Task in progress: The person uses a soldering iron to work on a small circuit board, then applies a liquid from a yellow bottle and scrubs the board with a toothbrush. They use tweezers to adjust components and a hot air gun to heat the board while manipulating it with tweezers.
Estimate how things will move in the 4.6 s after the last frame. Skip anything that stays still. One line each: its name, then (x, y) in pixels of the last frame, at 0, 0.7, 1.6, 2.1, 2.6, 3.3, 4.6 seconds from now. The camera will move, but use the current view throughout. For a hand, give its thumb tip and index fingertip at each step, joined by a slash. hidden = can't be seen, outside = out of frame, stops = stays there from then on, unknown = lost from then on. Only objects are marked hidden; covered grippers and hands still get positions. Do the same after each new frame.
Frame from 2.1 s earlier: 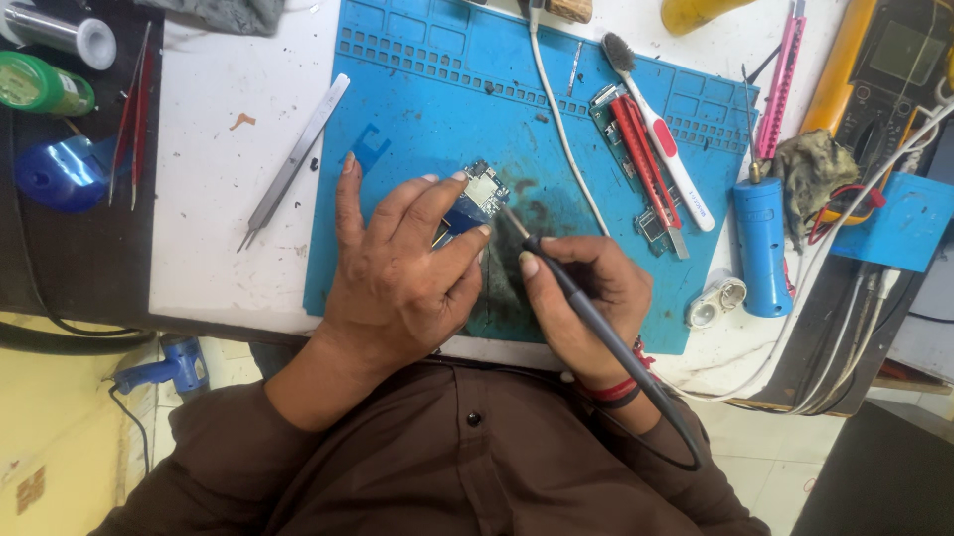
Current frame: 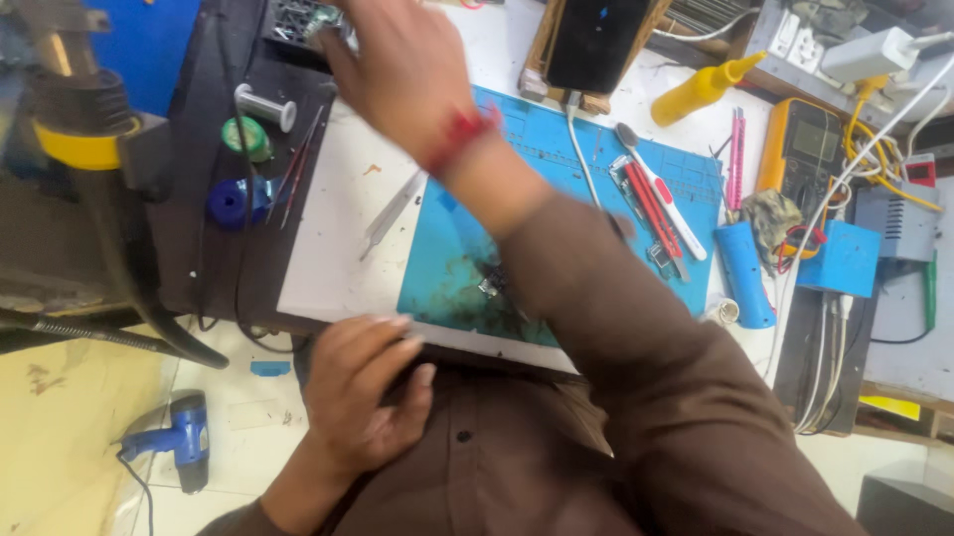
yellow squeeze bottle: (696, 92) (692, 78) (530, 266) (496, 209) (498, 191) (462, 131) (463, 50)
white and red toothbrush: (663, 194) (663, 194) (649, 172) (650, 185) (580, 269) (585, 236) (599, 230)
left hand: (420, 360)/(403, 337) (561, 336)/(572, 312) (529, 288)/(521, 231) (486, 233)/(483, 176) (468, 185)/(489, 169) (460, 147)/(461, 113) (494, 195)/(456, 125)

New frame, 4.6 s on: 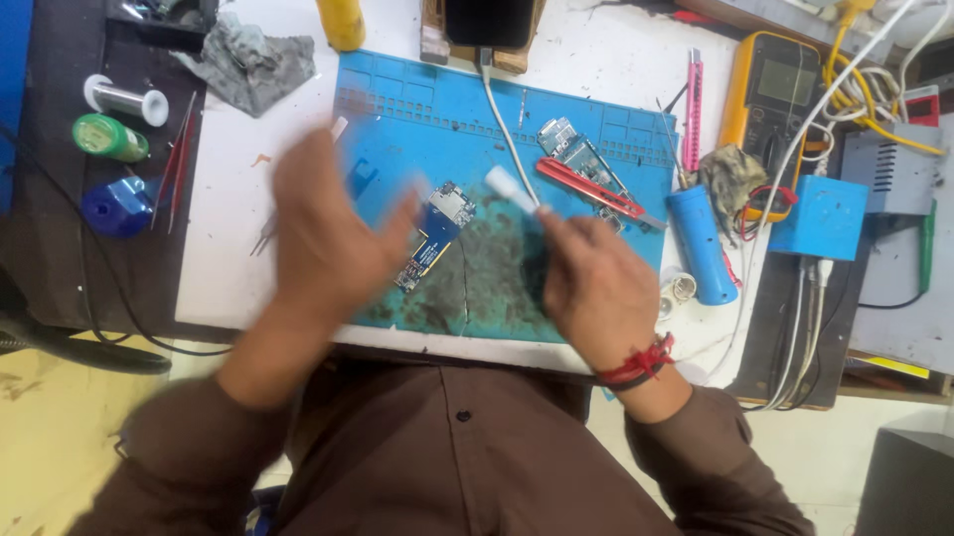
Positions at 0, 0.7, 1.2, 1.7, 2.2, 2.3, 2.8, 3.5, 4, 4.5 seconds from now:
blue circuit board: (440, 228) (450, 224) (460, 219) (461, 216) (461, 225) (459, 218) (458, 232) (450, 215) stops
white and red toothbrush: (543, 217) (539, 231) (505, 240) (514, 230) (540, 231) (514, 231) (524, 221) (630, 96) stops
silver tweezers: (265, 238) (265, 238) (265, 238) (265, 238) (265, 238) (265, 238) (265, 238) (265, 238) (364, 241) (603, 267)
left hand: (412, 186)/(351, 109) (455, 257)/(453, 187) (458, 256)/(457, 190) (458, 258)/(457, 193) (460, 257)/(457, 194) (460, 257)/(458, 195) (457, 259)/(457, 196) (397, 197)/(352, 150) (364, 247)/(364, 235) (464, 262)/(444, 207)
right hand: (558, 255)/(538, 221) (559, 256)/(522, 235) (553, 255)/(520, 231) (557, 250)/(524, 228) (557, 251)/(527, 231) (565, 253)/(530, 231) (558, 240)/(538, 222) (587, 250)/(600, 226) (493, 303)/(499, 257) (551, 243)/(560, 236)

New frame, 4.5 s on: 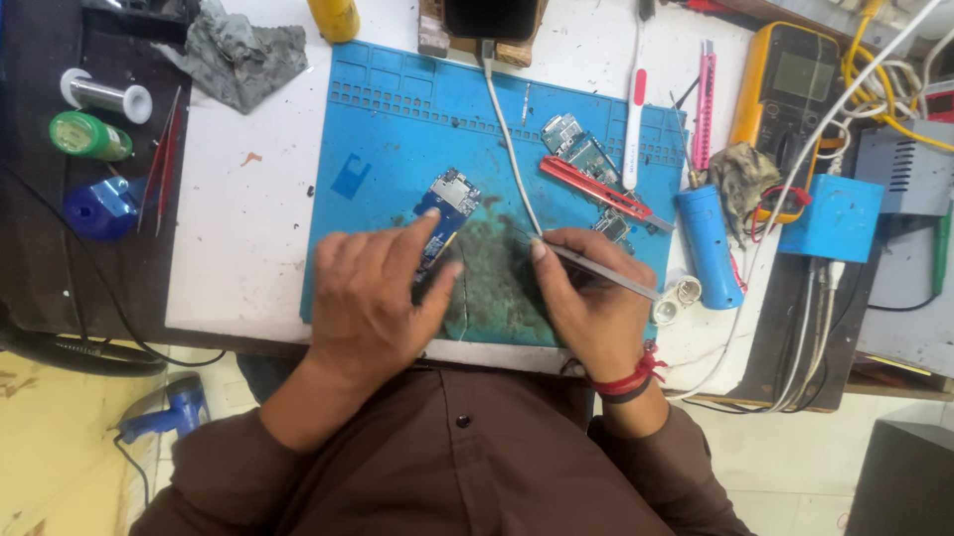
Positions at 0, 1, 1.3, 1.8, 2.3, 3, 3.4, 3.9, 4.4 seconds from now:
blue circuit board: (444, 211) (443, 203) (444, 203) (442, 203) (440, 204) (435, 214) (434, 212) (424, 171) (404, 157)
silver tweezers: (599, 270) (538, 253) (540, 252) (543, 250) (552, 255) (640, 237) (628, 269) (712, 245) (559, 269)
green circuit board with narrow strip: (614, 226) (614, 226) (614, 226) (614, 226) (614, 226) (603, 212) (624, 224) (646, 197) (448, 208)
red utility knife: (599, 189) (599, 189) (599, 189) (599, 189) (599, 189) (599, 189) (582, 171) (636, 146) (636, 146)
left hand: (456, 264)/(433, 208) (452, 239)/(447, 208) (453, 240)/(445, 207) (452, 240)/(444, 209) (452, 245)/(439, 206) (435, 256)/(429, 199) (429, 251)/(422, 203) (440, 220)/(426, 165) (453, 235)/(452, 194)
right hand: (546, 243)/(555, 236) (488, 226)/(491, 210) (492, 226)/(496, 210) (497, 225)/(500, 211) (515, 223)/(519, 207) (585, 236)/(629, 202) (621, 225)/(622, 206) (692, 186)/(693, 171) (503, 262)/(531, 213)

